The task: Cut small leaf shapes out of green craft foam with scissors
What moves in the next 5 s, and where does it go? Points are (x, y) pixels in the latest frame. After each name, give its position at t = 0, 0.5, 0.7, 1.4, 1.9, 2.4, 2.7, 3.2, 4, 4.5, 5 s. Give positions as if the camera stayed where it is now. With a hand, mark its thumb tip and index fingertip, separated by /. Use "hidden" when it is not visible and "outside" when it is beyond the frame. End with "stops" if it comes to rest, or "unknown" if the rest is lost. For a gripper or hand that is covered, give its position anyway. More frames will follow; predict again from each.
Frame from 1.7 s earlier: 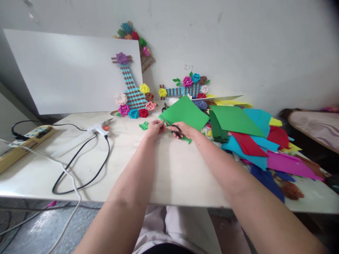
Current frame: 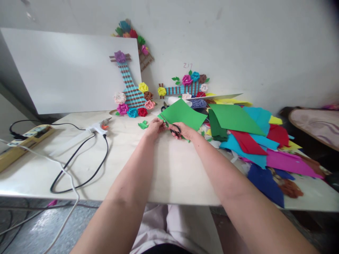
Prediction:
left hand: (165, 121)/(161, 122) (164, 120)/(161, 121) (164, 120)/(161, 121) (164, 121)/(161, 122) (164, 120)/(161, 120) (164, 117)/(161, 117) (166, 117)/(161, 116) (166, 117)/(162, 116) (168, 116)/(162, 112) stops

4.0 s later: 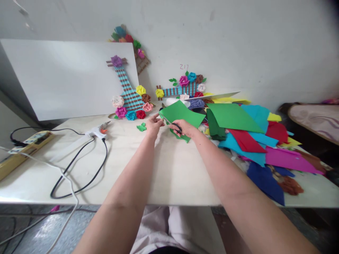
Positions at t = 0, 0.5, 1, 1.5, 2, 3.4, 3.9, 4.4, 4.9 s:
left hand: (166, 118)/(160, 114) (166, 118)/(161, 113) (165, 120)/(159, 114) (165, 118)/(159, 113) (166, 120)/(160, 113) (165, 123)/(159, 117) (160, 120)/(159, 119) (158, 121)/(156, 122) (157, 123)/(157, 123)
right hand: (168, 128)/(173, 129) (168, 129)/(173, 130) (169, 129)/(172, 130) (168, 130)/(171, 130) (170, 128)/(174, 130) (172, 129)/(174, 131) (173, 130)/(174, 131) (173, 134)/(174, 134) (174, 136)/(174, 136)

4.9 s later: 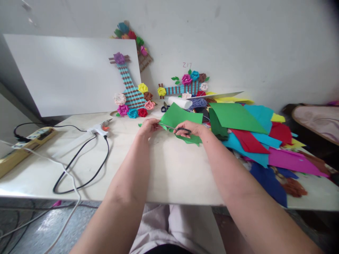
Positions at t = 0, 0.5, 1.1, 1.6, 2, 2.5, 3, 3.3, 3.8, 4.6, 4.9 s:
green craft foam sheet: (181, 119) (184, 118) (184, 118) (184, 119) (185, 119) (185, 119) (184, 119) (184, 120) (184, 122) (186, 122) (188, 122)
right hand: (176, 135)/(175, 135) (175, 136)/(174, 136) (173, 135)/(174, 135) (173, 135)/(174, 135) (173, 135)/(174, 135) (174, 135)/(174, 135) (174, 135)/(175, 136) (174, 136)/(175, 136) (174, 136)/(176, 136) (168, 132)/(172, 131) (168, 132)/(173, 131)

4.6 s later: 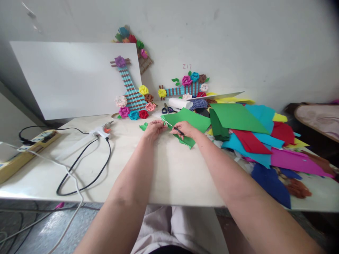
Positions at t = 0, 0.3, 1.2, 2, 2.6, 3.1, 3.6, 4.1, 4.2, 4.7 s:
black-handled scissors: (175, 128) (175, 128) (175, 128) (175, 128) (175, 129) (175, 128) (175, 128) (174, 128) (173, 128) (175, 121)
right hand: (169, 134)/(173, 132) (169, 133)/(174, 132) (170, 132)/(174, 132) (168, 132)/(175, 133) (169, 133)/(175, 133) (171, 132)/(177, 133) (169, 131)/(174, 132) (168, 131)/(174, 132) (168, 131)/(173, 132) (168, 127)/(172, 125)

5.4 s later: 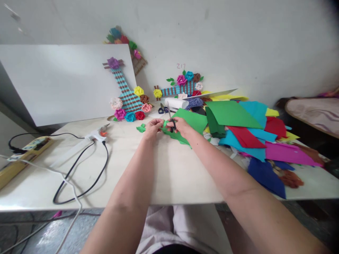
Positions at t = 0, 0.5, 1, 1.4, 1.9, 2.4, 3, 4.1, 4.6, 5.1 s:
black-handled scissors: (172, 119) (174, 117) (172, 119) (172, 122) (170, 126) (169, 126) (169, 126) (174, 131) (175, 135) (175, 135)
right hand: (167, 124)/(168, 121) (168, 123)/(170, 118) (167, 125)/(167, 118) (167, 124)/(169, 124) (165, 128)/(167, 130) (163, 129)/(168, 131) (164, 130)/(168, 130) (174, 134)/(175, 131) (167, 123)/(167, 125) (166, 124)/(166, 125)

